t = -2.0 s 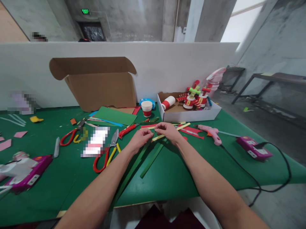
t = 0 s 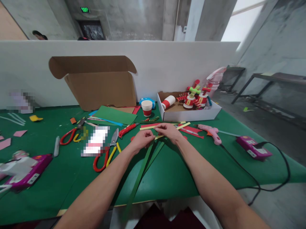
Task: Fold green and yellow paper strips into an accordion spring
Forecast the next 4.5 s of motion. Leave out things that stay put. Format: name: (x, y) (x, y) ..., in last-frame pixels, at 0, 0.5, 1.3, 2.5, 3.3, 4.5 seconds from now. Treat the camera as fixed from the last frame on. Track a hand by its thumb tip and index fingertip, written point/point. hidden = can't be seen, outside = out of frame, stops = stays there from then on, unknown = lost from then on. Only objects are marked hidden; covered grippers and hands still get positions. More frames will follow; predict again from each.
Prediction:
long green paper strip: (139, 177) (135, 175) (135, 175) (138, 176) (134, 172) (135, 171)
right hand: (154, 130)/(154, 129) (156, 132)/(158, 131) (158, 129)/(162, 128) (154, 128)/(156, 129) (157, 133)/(162, 133) (155, 128)/(156, 128)

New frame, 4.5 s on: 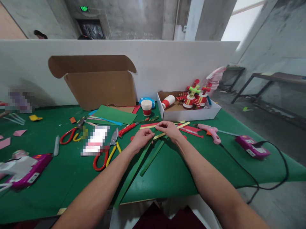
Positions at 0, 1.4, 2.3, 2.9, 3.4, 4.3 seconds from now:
long green paper strip: (134, 170) (132, 170) (144, 173) (140, 174) (137, 174) (145, 164)
yellow paper strip: (178, 127) (178, 127) (178, 127) (178, 127) (178, 127) (170, 132)
right hand: (154, 127)/(156, 128) (160, 124)/(163, 125) (153, 128)/(156, 128) (152, 128)/(155, 131) (153, 128)/(155, 131) (185, 123)/(183, 125)

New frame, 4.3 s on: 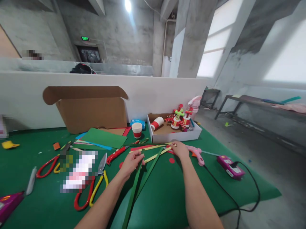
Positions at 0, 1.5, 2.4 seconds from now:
long green paper strip: (132, 194) (121, 196) (125, 192)
yellow paper strip: (159, 154) (168, 188) (160, 193)
left hand: (147, 153)/(142, 157) (143, 153)/(139, 155) (141, 151)/(137, 153)
right hand: (172, 144)/(170, 145) (140, 153)/(144, 155) (196, 156)/(198, 157)

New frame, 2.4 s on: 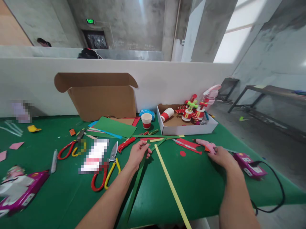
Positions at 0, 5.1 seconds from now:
long green paper strip: (137, 181) (139, 190)
pink hot glue gun: (207, 146) (158, 138)
right hand: (209, 152)/(211, 152) (160, 142)/(163, 148)

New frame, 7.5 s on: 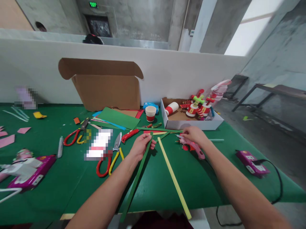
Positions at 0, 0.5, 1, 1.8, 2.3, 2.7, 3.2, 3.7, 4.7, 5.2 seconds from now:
red paper circle: (185, 148) (185, 148) (185, 148) (185, 148) (185, 148) (185, 148) (185, 148) (185, 148) (205, 182) (174, 144)
right hand: (182, 135)/(184, 137) (172, 131)/(170, 132) (169, 133)/(167, 132) (179, 138)/(178, 135) (170, 139)/(172, 139) (192, 150)/(193, 148) (193, 141)/(195, 138) (205, 178)/(199, 170) (202, 182)/(206, 187) (170, 136)/(170, 136)

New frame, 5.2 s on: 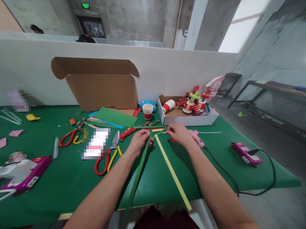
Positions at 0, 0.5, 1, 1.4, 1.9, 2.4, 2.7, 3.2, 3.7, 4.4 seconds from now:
long green paper strip: (138, 174) (138, 173) (138, 174) (134, 175) (133, 177) (132, 178) (132, 178) (132, 178) (132, 178) (140, 179)
yellow paper strip: (172, 171) (173, 172) (179, 173) (180, 168) stops
left hand: (153, 132)/(149, 134) (153, 131)/(149, 134) (154, 132)/(150, 135) (153, 134)/(151, 134) (156, 136)/(152, 137) (156, 137)/(152, 138) (157, 137)/(153, 138) stops
right hand: (167, 132)/(168, 133) (156, 141)/(159, 137) (157, 138)/(159, 139) (154, 135)/(158, 135) (153, 136)/(158, 135) (153, 135)/(159, 135) (153, 135)/(158, 134) (154, 134)/(155, 133) (154, 134)/(156, 135) (152, 138)/(156, 139)

